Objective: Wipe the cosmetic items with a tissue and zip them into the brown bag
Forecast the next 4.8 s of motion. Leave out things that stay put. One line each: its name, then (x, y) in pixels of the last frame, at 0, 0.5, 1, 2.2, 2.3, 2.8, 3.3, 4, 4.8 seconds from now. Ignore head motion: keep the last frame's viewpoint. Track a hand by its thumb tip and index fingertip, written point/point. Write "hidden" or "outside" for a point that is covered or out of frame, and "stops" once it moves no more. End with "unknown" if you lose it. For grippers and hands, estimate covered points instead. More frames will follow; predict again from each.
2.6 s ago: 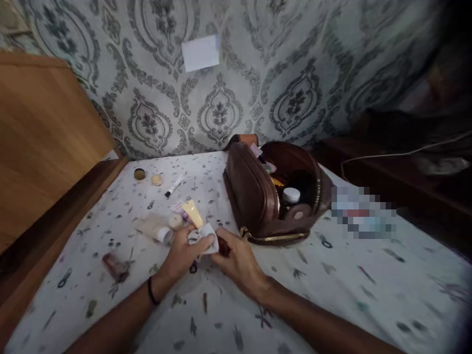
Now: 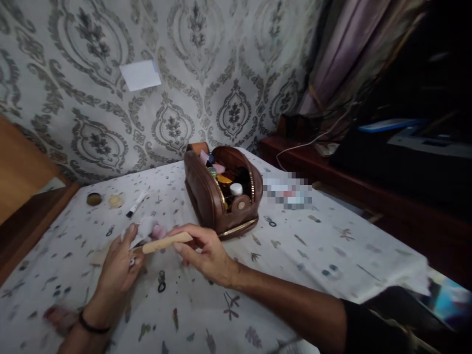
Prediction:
white tissue: (143, 252) (130, 235) (168, 244) (212, 162) (215, 161) (220, 165) (221, 166) (182, 165) (108, 216)
slim yellow tube with metallic cap: (164, 243) (155, 247) (153, 234) (279, 142) (278, 130) (225, 129) (208, 151) hidden hidden
right hand: (172, 245)/(164, 238) (168, 260)/(176, 264) (167, 259)/(176, 258) (297, 146)/(288, 154) (293, 128)/(283, 140) (233, 122)/(234, 132) (205, 145)/(210, 154) (216, 132)/(212, 146) outside

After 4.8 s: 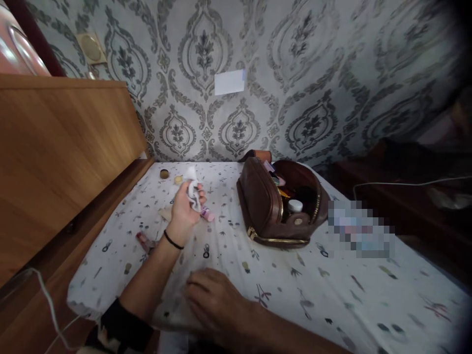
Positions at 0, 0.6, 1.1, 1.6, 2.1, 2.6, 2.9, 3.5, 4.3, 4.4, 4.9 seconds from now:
white tissue: (193, 191) (196, 200) (211, 214) (146, 232) (152, 238) (165, 228) (215, 221) (218, 223) (213, 221) (221, 227) (205, 215)
small pink lip gloss bottle: (145, 242) (145, 242) (145, 242) (154, 244) (164, 246) (176, 248) (220, 239) (220, 241) (218, 238) stops
left hand: (194, 181)/(196, 183) (197, 190)/(199, 194) (212, 211)/(211, 217) (150, 234)/(148, 230) (156, 239)/(148, 231) (175, 226)/(169, 223) (217, 219)/(219, 213) (219, 226)/(220, 209) (214, 219)/(215, 206) (219, 227)/(222, 210) (211, 213)/(208, 217)
right hand: (190, 298)/(180, 294) (198, 240)/(196, 245) (208, 248)/(206, 254) (209, 248)/(208, 252) (209, 255)/(206, 257) (203, 258)/(196, 251) (224, 234)/(214, 240) (218, 232)/(216, 241) (219, 234)/(218, 229) (220, 234)/(220, 227) (211, 246)/(212, 235)

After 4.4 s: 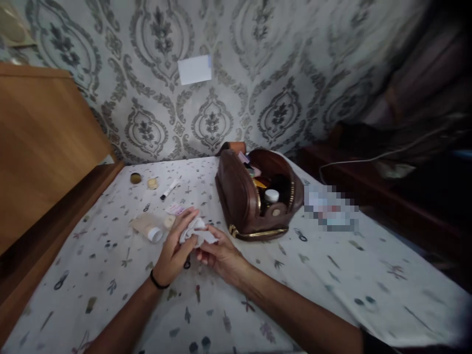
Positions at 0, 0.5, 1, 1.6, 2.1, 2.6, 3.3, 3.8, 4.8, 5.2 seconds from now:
white tissue: (198, 232) (179, 221) (178, 224) (176, 227) (191, 228) (190, 226) (180, 221) (181, 225) (183, 234) (185, 236)
small pink lip gloss bottle: (194, 246) (195, 244) (198, 242) (189, 238) (200, 237) (201, 231) (194, 229) (187, 233) (273, 147) (260, 146)
left hand: (195, 232)/(197, 212) (185, 219)/(184, 222) unknown
right hand: (195, 242)/(197, 232) (188, 257)/(189, 243) (204, 239)/(190, 243) (195, 244)/(192, 241) (198, 235)/(199, 226) (206, 224)/(200, 230) (202, 233)/(197, 222) (194, 244)/(195, 232) (267, 152)/(268, 148) (260, 156)/(259, 149)

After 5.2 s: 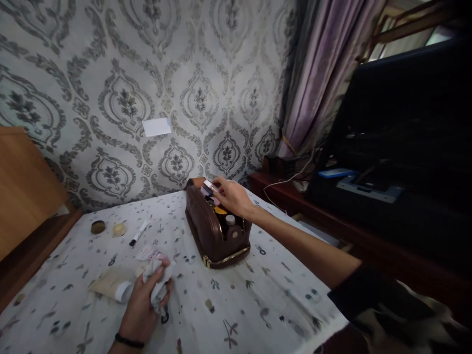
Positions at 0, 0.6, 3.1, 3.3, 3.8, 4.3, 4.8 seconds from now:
white tissue: (157, 280) (212, 220) stops
small pink lip gloss bottle: (210, 186) (226, 181) hidden hidden hidden hidden hidden
left hand: (166, 265)/(164, 262) (197, 220)/(223, 212) (195, 225)/(216, 215) (195, 226)/(216, 215) (195, 225)/(216, 215) stops
right hand: (214, 191)/(213, 185) (222, 183)/(223, 178) (213, 199)/(213, 193) (212, 200)/(214, 195) (213, 203)/(215, 194) (214, 202)/(215, 196) (213, 198)/(216, 196)

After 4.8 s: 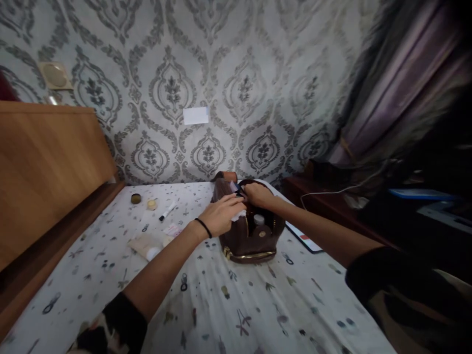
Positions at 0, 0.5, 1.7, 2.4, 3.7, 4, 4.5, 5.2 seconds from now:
white tissue: (238, 215) (238, 214) (147, 245) (160, 257) (141, 237) (151, 236) (171, 238) (172, 239)
wide cream tube with white cap: (145, 247) (145, 247) (151, 255) (172, 273) (167, 261) (169, 262) (175, 262) (177, 263)
left hand: (225, 216)/(246, 211) (227, 216)/(245, 210) (155, 240)/(150, 248) (168, 252)/(162, 260) (148, 230)/(148, 232) (156, 234)/(158, 231) (175, 238)/(173, 232) (177, 241)/(179, 229)
right hand: (242, 193)/(245, 193) (244, 194)/(244, 195) (167, 275)/(164, 261) (166, 290)/(166, 269) (174, 276)/(173, 263) (174, 274)/(175, 264) (173, 273)/(175, 262) (172, 277)/(176, 259)

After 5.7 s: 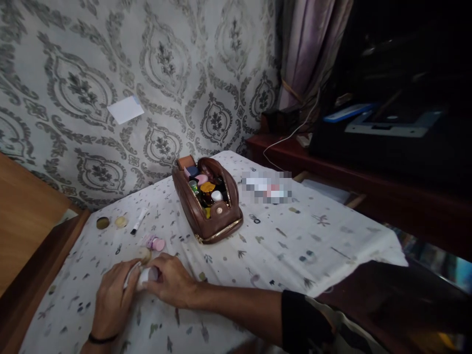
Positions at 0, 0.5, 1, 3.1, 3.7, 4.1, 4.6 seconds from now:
white tissue: (128, 276) (105, 274) (130, 255) (108, 246) (143, 271) (143, 275) (133, 284)
wide cream tube with white cap: (143, 277) (129, 281) (140, 277) (140, 272) hidden hidden hidden
small dark jar with gold lid: (103, 222) (103, 222) (103, 222) (109, 237) (151, 252) (150, 257) (146, 291)
left hand: (136, 272)/(141, 266) (116, 258)/(115, 263) (134, 252)/(134, 247) (117, 237)/(114, 232) (146, 269)/(149, 240) (142, 267)/(150, 251) (139, 249)/(141, 248)
right hand: (142, 288)/(142, 273) (145, 286)/(140, 269) (151, 283)/(149, 271) (149, 275)/(151, 264) (156, 245)/(145, 253) (152, 250)/(143, 258) (142, 272)/(140, 270)

